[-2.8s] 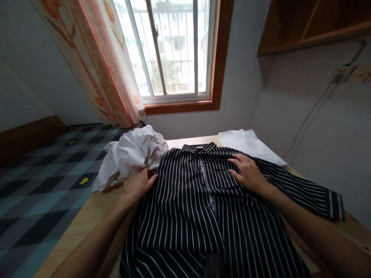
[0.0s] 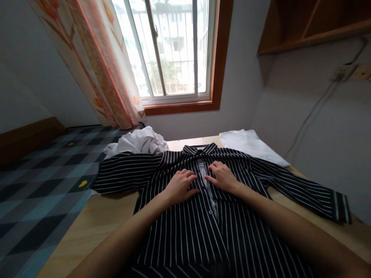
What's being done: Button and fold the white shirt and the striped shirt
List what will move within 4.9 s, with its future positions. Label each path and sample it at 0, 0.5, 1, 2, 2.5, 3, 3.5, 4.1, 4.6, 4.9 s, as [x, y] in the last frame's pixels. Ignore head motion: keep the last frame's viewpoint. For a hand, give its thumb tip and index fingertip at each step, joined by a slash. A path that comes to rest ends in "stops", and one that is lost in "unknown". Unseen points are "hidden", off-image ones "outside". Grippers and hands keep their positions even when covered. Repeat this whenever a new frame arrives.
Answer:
left hand: [198, 190]/[198, 179] [206, 195]/[204, 196] [202, 186]/[203, 178] [201, 166]/[201, 163] [201, 165]/[201, 166] [200, 162]/[200, 163] [202, 161]/[202, 162] stops
right hand: [206, 176]/[208, 171] [211, 180]/[211, 182] [214, 188]/[215, 189] [206, 165]/[206, 163] [204, 166]/[206, 165] [208, 161]/[207, 162] [206, 160]/[206, 161] [208, 162]/[209, 159] stops

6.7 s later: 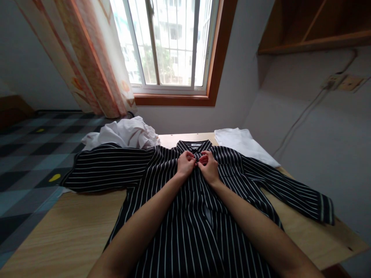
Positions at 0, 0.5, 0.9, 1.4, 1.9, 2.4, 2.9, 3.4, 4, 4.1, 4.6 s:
left hand: [195, 159]/[193, 157] [196, 160]/[194, 160] [193, 161]/[195, 160] [193, 166]/[194, 162] [196, 181]/[195, 172] [196, 188]/[197, 177] [196, 175]/[197, 174] [197, 172]/[198, 173] [198, 175]/[198, 177] stops
right hand: [199, 163]/[201, 154] [200, 159]/[202, 154] [199, 159]/[206, 157] [202, 160]/[199, 158] [200, 178]/[203, 176] [207, 177]/[205, 177] [208, 172]/[207, 171] [209, 173]/[205, 168] [203, 173]/[200, 171] [202, 174]/[201, 171] [200, 174]/[200, 172]

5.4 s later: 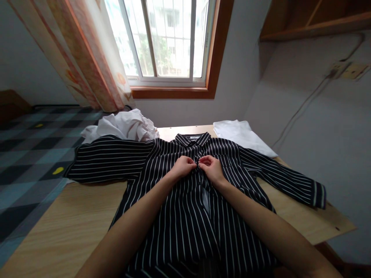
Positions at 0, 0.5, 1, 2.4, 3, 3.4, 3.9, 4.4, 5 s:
black shirt with white stripes: [201, 188] [201, 188] [201, 189] [200, 189] [200, 178] [199, 172] [200, 173] [202, 180] [202, 181]
right hand: [199, 163]/[200, 161] [198, 165]/[199, 161] [198, 165]/[198, 162] [220, 143]/[222, 139] [229, 124]/[229, 123] [221, 134]/[223, 130] [222, 231]/[213, 211] [226, 219]/[226, 224] [225, 259]/[215, 251]

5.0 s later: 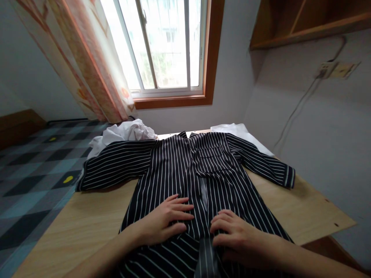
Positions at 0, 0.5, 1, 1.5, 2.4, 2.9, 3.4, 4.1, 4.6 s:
left hand: [186, 233]/[197, 223] [183, 227]/[191, 228] [192, 179]/[192, 179] [191, 179]/[192, 173] [198, 174]/[196, 177] [197, 172]/[195, 175] [197, 172]/[198, 176] stops
right hand: [222, 256]/[212, 248] [231, 261]/[230, 269] [198, 182]/[197, 179] [202, 177]/[201, 174] [201, 169]/[203, 173] [204, 171]/[202, 171] [204, 173]/[200, 172] [200, 174]/[199, 173] [200, 173]/[199, 175]

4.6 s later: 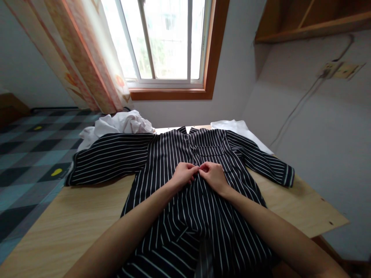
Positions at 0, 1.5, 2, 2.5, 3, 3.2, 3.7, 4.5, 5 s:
black shirt with white stripes: [198, 178] [195, 177] [193, 173] [194, 163] [195, 166] [195, 166] [198, 173] [197, 175] [195, 175]
left hand: [197, 168]/[199, 173] [162, 136]/[157, 130] [165, 139]/[161, 133] [158, 123]/[159, 121] [189, 167]/[188, 154] [190, 236]/[202, 194] [184, 224]/[190, 207] [178, 220]/[183, 213] [145, 129]/[137, 123]
right hand: [200, 170]/[199, 171] [227, 137]/[233, 130] [223, 133]/[227, 140] [231, 121]/[232, 118] [216, 154]/[213, 142] [218, 207]/[207, 181] [218, 211]/[210, 188] [219, 177]/[214, 162] [231, 132]/[239, 127]

